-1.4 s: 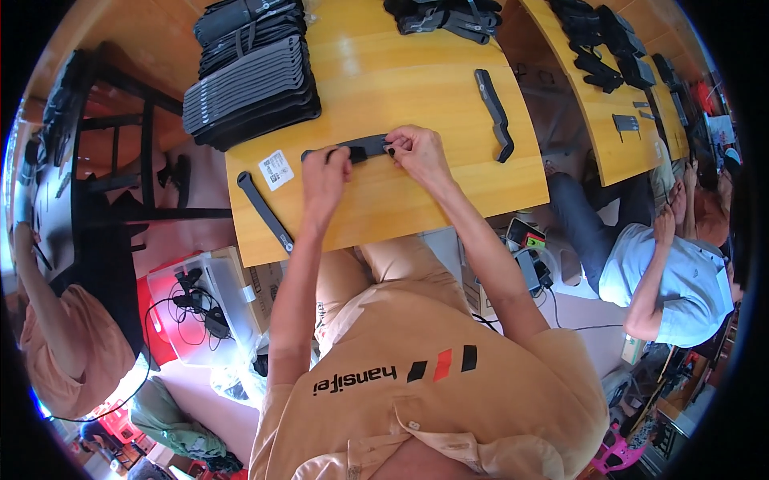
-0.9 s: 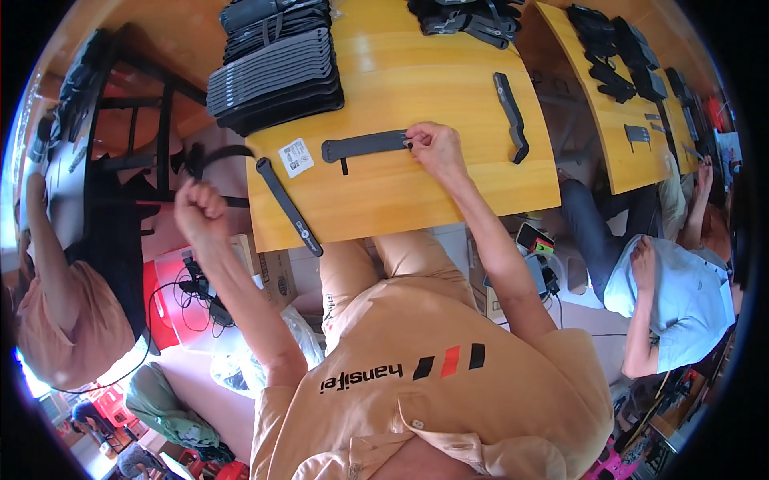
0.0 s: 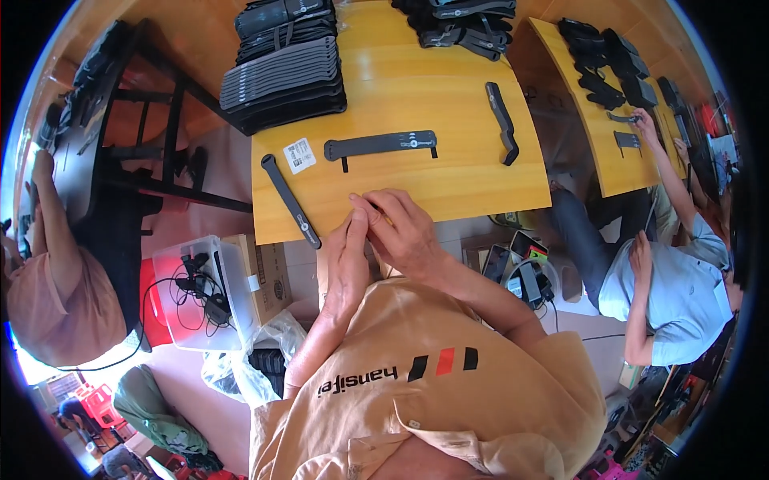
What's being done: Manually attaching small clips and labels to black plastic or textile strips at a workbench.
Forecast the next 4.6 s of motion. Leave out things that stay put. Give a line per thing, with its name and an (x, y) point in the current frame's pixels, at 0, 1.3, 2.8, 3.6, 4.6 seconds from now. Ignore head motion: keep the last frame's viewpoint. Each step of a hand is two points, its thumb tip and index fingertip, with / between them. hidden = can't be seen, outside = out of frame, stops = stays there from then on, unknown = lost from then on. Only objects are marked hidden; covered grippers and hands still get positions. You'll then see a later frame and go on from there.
black hook-and-loop strap with logo: hidden (396, 198) (383, 158) stops
left hand: (354, 207)/(375, 208) (347, 220)/(350, 222) (331, 163)/(328, 165) stops
right hand: (370, 223)/(359, 196) (459, 177)/(454, 176) (441, 151)/(438, 152) stops

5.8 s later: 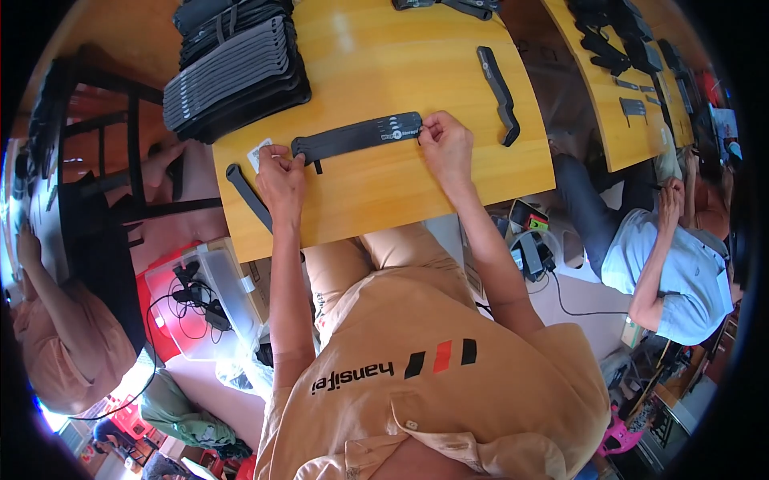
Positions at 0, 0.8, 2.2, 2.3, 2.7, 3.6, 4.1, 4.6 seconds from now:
thin bundle of black straps: (256, 205) (256, 205) (256, 205) (256, 205) (256, 205) (256, 205) (275, 246) (273, 247)
left hand: (298, 154)/(288, 155) (385, 172)/(358, 125) outside/(552, 479) outside (592, 460)/(600, 454) (311, 432)/(350, 434) (296, 266)/(312, 253) (313, 255)/(318, 249)
right hand: (425, 129)/(426, 125) (393, 161)/(394, 120) (449, 128)/(443, 117) (452, 128)/(446, 118) (454, 128)/(449, 119) (299, 259)/(285, 223) (320, 266)/(316, 246) (355, 265)/(340, 261)

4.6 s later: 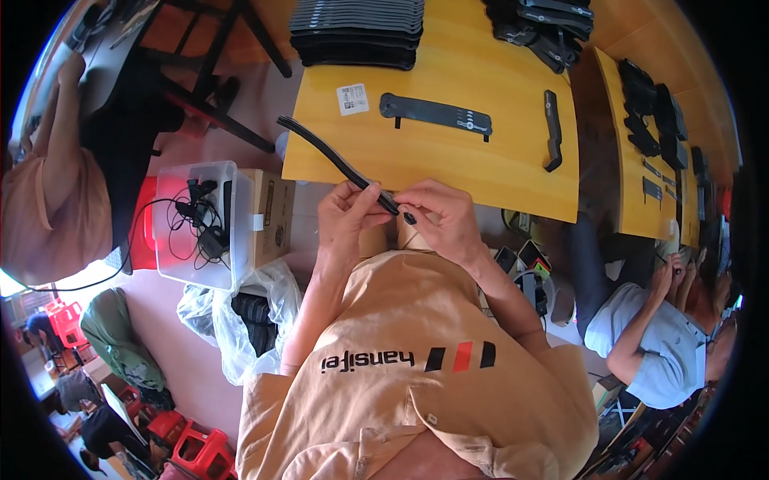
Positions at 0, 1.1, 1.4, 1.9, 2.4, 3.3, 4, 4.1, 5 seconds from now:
thin bundle of black straps: (340, 162) (348, 160) (351, 162) (352, 161) (350, 162) (360, 163) (376, 151) (378, 151) (390, 214)
left hand: (374, 186)/(375, 186) (380, 189)/(383, 190) (371, 184)/(379, 189) (378, 188)/(380, 189) (381, 191)/(383, 193) (390, 209)/(394, 221) (381, 217)/(386, 232) (381, 217)/(386, 232) (385, 240)/(390, 267)
right hand: (408, 209)/(399, 198) (406, 208)/(400, 201) (412, 209)/(404, 202) (411, 214)/(407, 208) (409, 217)/(407, 212) (398, 211)/(402, 207) (395, 215)/(396, 211) (395, 214)/(396, 210) (412, 231)/(413, 243)

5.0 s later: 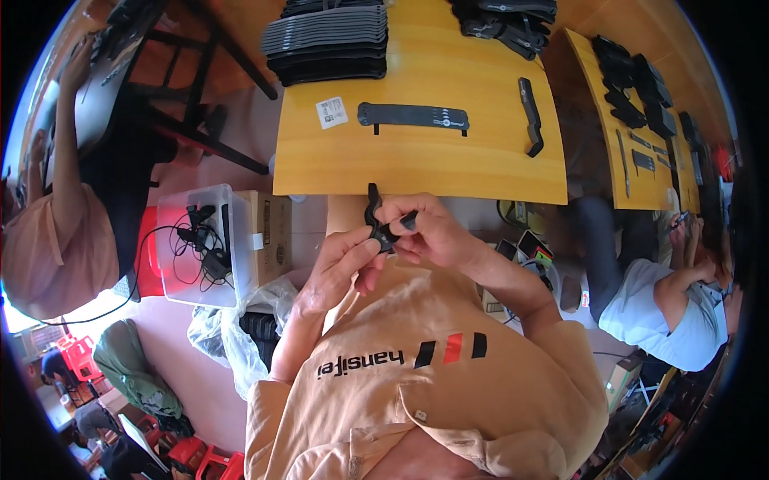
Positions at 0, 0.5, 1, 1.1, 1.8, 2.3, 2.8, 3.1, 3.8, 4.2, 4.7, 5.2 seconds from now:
thin bundle of black straps: (374, 210) (379, 217) (389, 206) (377, 210) (287, 163) (315, 139) stops
black hook-and-loop strap with logo: hidden hidden hidden (426, 186) (504, 175) (499, 160) (446, 183) (419, 152) (415, 131) stops
left hand: (371, 235)/(379, 262) (373, 217)/(375, 252) (359, 228)/(354, 264) (312, 243)/(305, 274) (293, 193)/(312, 201) (316, 187)/(334, 207) (423, 208)/(422, 203) (369, 157)/(369, 160) (362, 131)/(360, 132) stops
right hand: (397, 226)/(399, 237) (396, 209)/(407, 223) (395, 214)/(399, 226) (470, 165)/(461, 174) (555, 168)/(553, 175) (555, 175)/(549, 166) (492, 176)/(485, 161) (476, 155)/(476, 153) (470, 141)/(468, 134) stops

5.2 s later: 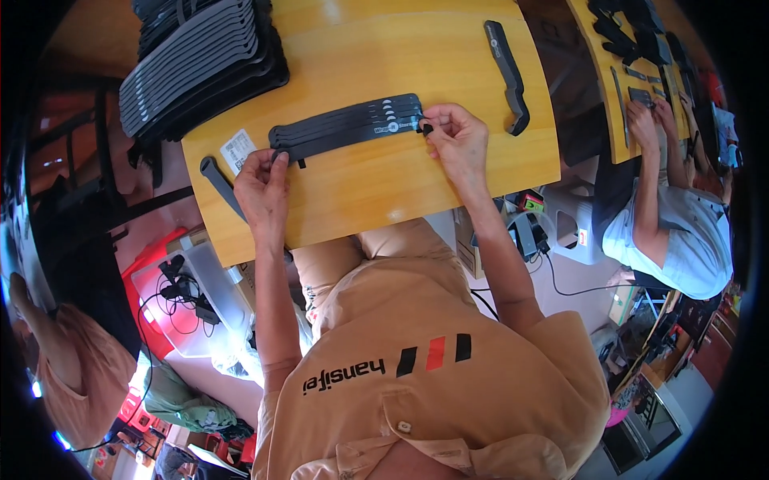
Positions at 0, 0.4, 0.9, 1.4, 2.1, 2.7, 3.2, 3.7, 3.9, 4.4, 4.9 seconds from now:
right hand: (423, 122)/(425, 114) (422, 120)/(423, 115) (422, 121)/(424, 117) (426, 121)/(424, 115) (421, 121)/(423, 118) (423, 120)/(423, 116) (422, 116)/(422, 113) (438, 120)/(434, 109) (405, 132)/(410, 99) (378, 145)/(388, 96) (304, 247)/(278, 224)

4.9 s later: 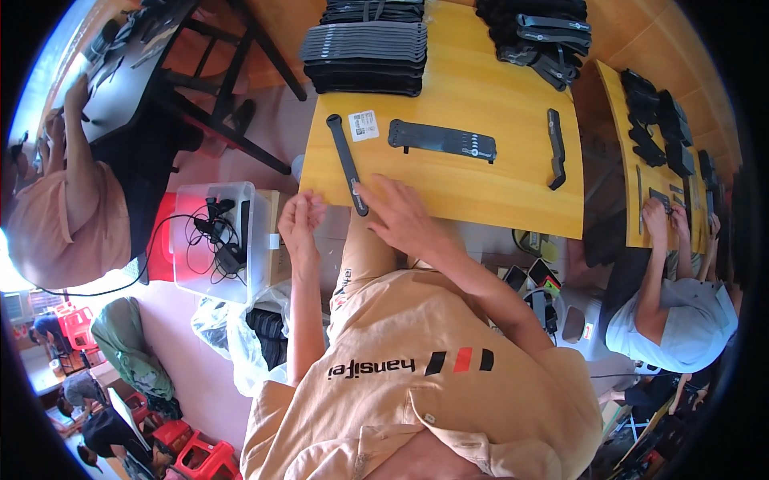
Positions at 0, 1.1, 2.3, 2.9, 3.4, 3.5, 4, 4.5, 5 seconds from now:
thin bundle of black straps: (348, 164) (363, 168) (366, 162) (365, 164) (381, 165) (383, 168) (353, 175) (351, 172) (359, 166)
left hand: (305, 198)/(310, 191) (397, 213)/(399, 210) (409, 210)/(406, 213) (414, 212)/(407, 211) (413, 217)/(409, 226) (413, 225)/(406, 236) (389, 238)/(393, 240) (381, 239)/(388, 240) (379, 239)/(387, 244)
right hand: (376, 216)/(370, 184) (419, 227)/(416, 221) (429, 226)/(425, 222) (426, 229)/(428, 226) (427, 229)/(429, 226) (424, 229)/(427, 225) (403, 234)/(402, 232) (393, 240)/(394, 236) (387, 250)/(394, 236)

